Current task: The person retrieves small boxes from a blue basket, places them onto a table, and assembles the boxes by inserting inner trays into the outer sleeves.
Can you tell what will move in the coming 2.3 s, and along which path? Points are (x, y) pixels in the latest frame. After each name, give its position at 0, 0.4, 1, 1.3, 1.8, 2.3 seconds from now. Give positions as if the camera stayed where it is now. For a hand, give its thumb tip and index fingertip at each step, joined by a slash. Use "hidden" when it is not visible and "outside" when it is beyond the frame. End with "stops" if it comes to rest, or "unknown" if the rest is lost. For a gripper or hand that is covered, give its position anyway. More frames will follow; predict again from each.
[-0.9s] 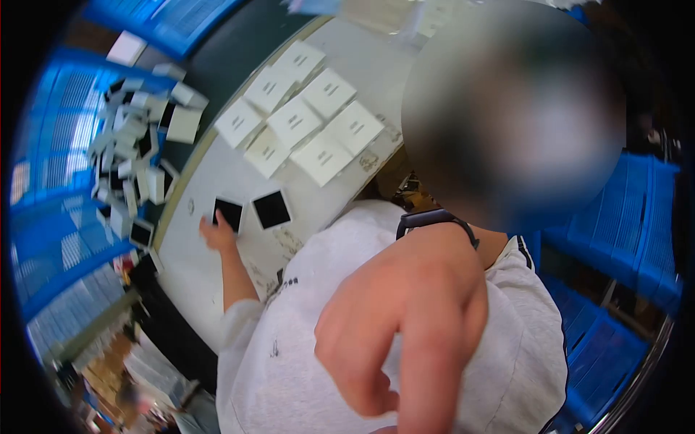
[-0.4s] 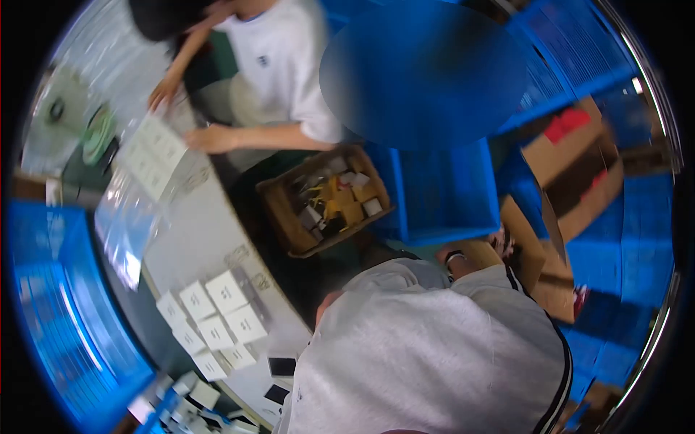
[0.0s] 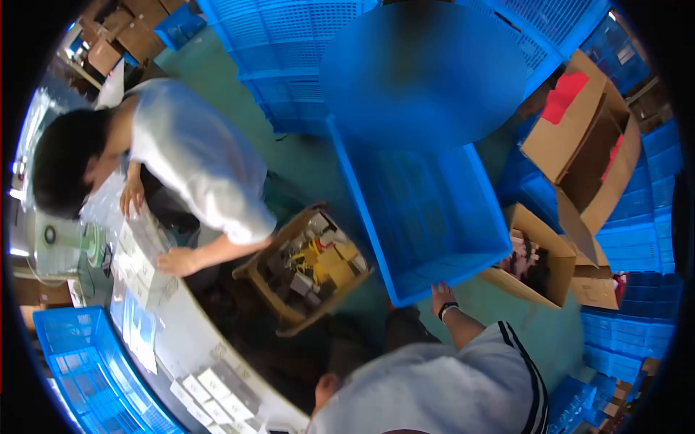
empty blue plastic crate: (421, 206) (422, 194) (433, 230) (452, 256) (474, 272) (470, 272)
left hand: (335, 380)/(334, 376) (373, 361)/(372, 361) (390, 307)/(384, 299) (390, 318)/(387, 308) (420, 346)/(424, 335) (408, 342)/(413, 335)
right hand: (431, 299)/(436, 285) (436, 285)/(435, 284) (447, 327)/(444, 323) (447, 350)/(442, 345) (450, 352)/(449, 345) (495, 315)/(502, 309)

